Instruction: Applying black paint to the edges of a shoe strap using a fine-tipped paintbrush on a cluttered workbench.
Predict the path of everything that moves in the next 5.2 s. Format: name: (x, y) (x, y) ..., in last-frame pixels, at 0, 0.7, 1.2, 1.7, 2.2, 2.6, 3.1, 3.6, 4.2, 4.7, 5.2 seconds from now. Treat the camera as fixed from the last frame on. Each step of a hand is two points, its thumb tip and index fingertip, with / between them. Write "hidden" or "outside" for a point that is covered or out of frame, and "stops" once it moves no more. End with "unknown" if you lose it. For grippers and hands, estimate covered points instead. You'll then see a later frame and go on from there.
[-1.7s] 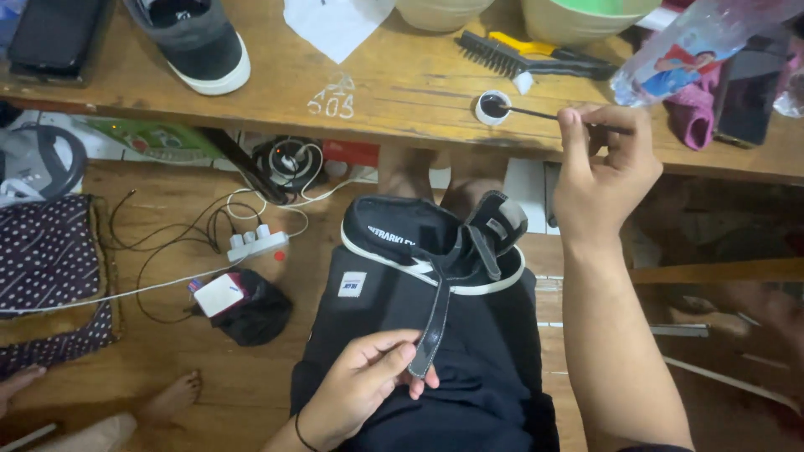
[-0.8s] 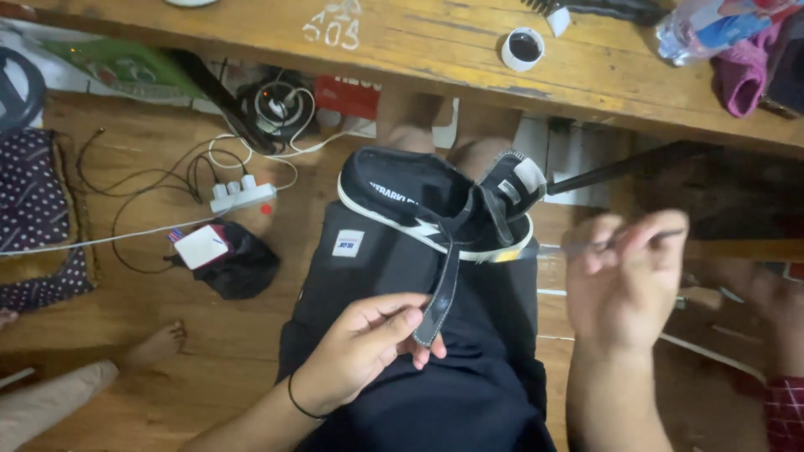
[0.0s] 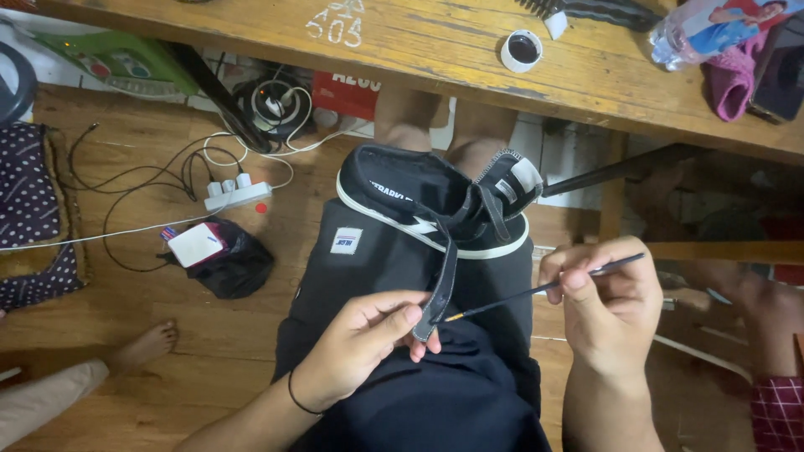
thin black paintbrush: (540, 289) (558, 287) (553, 295) (558, 308) (537, 295) (540, 293) (557, 287) (542, 291) (549, 289) (552, 289) (630, 93)
right hand: (572, 274)/(591, 267) (589, 278)/(618, 273) (578, 288)/(609, 281) (580, 300)/(611, 296) (567, 278)/(588, 275) (566, 279)/(590, 275) (588, 272)/(617, 273) (576, 272)/(598, 268) (576, 274)/(602, 270) (583, 276)/(611, 272) (682, 98)/(717, 117)

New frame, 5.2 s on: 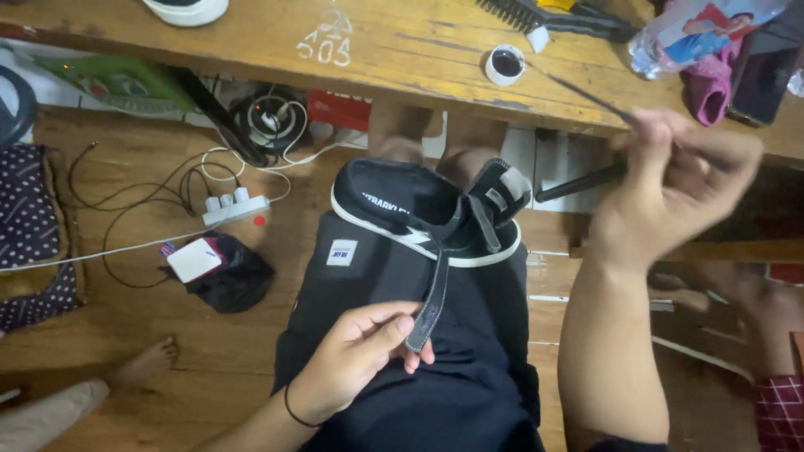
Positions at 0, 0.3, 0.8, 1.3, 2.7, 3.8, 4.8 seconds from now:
thin black paintbrush: (608, 107) (588, 73) (604, 76) (612, 191) (525, 271) (532, 276) (525, 282)
right hand: (656, 111)/(688, 128) (602, 71)/(628, 87) (630, 71)/(653, 89) (658, 177)/(675, 185) (547, 253)/(566, 251) (556, 259)/(578, 256) (546, 265)/(568, 262)

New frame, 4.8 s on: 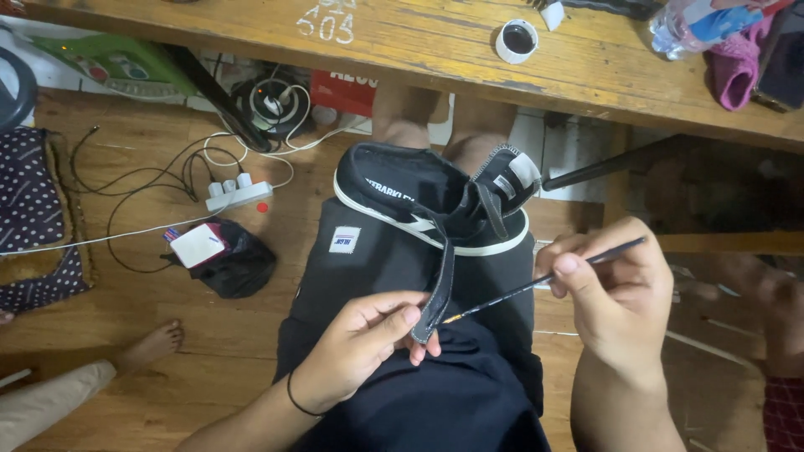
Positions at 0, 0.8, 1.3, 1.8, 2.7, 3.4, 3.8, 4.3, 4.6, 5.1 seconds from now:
thin black paintbrush: (540, 280) (551, 275) (549, 274) (557, 288) (558, 288) (541, 267) (551, 274) (642, 84) (616, 48) (639, 47)
right hand: (563, 262)/(587, 260) (577, 259)/(602, 259) (572, 260)/(599, 261) (585, 272)/(610, 272) (586, 271)/(611, 272) (575, 245)/(594, 248) (584, 252)/(607, 252) (692, 78)/(726, 97) (639, 39)/(662, 61) (690, 38)/(717, 62)

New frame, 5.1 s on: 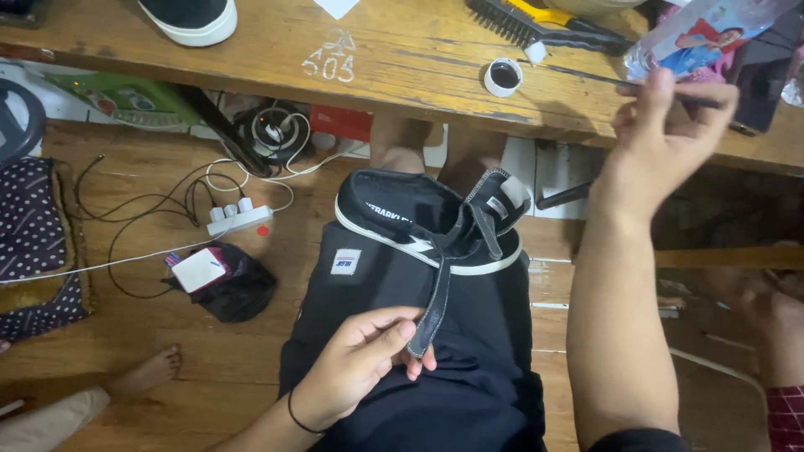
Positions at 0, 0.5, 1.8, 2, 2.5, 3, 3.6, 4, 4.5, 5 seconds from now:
thin black paintbrush: (614, 80) (572, 273) (526, 321) (526, 329) (529, 314) (525, 319) (529, 323) (531, 334) stops
left hand: (408, 327)/(438, 321) (411, 321)/(440, 313) (408, 320)/(415, 337) (407, 320)/(415, 336) (408, 319)/(416, 336) (409, 322)/(415, 337) (409, 323)/(413, 340) stops
right hand: (658, 73)/(682, 94) (622, 266)/(630, 271) (564, 325)/(581, 318) (570, 332)/(582, 322) (575, 313)/(585, 311) (569, 323)/(582, 316) (568, 324)/(587, 321) (575, 337)/(591, 331) (578, 340)/(595, 334) (580, 336)/(598, 334)

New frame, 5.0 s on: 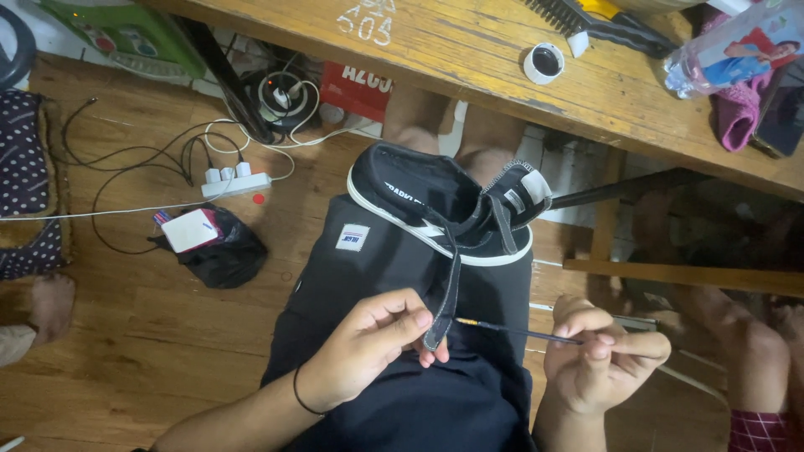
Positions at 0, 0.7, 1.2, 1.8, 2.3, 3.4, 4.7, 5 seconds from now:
thin black paintbrush: (550, 336) (550, 333) (549, 340) (604, 301) (647, 90) (605, 299) (536, 337) (539, 336)
right hand: (597, 347)/(615, 346) (594, 343)/(615, 341) (596, 347)/(614, 341) (646, 319)/(672, 313) (668, 87)/(689, 109) (670, 308)/(677, 303) (579, 341)/(597, 336) (585, 341)/(600, 335)

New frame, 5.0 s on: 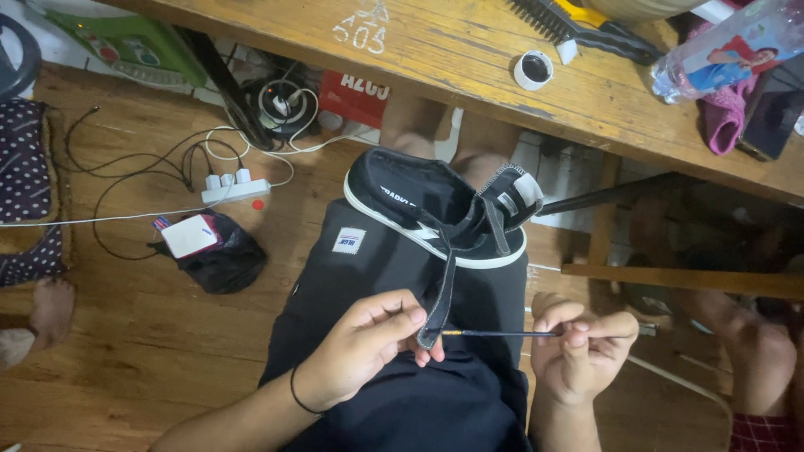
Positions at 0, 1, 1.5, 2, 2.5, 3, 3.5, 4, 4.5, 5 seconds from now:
thin black paintbrush: (530, 334) (534, 330) (531, 333) (533, 335) (535, 334) (536, 332) (533, 338) (533, 336) (534, 339) (547, 338)
right hand: (575, 338)/(590, 333) (576, 333)/(593, 329) (573, 336)/(589, 331) (577, 339)/(592, 335) (577, 336)/(593, 335) (579, 335)/(598, 333) (575, 336)/(594, 337) (575, 336)/(594, 335) (576, 336)/(596, 336) (591, 337)/(610, 337)

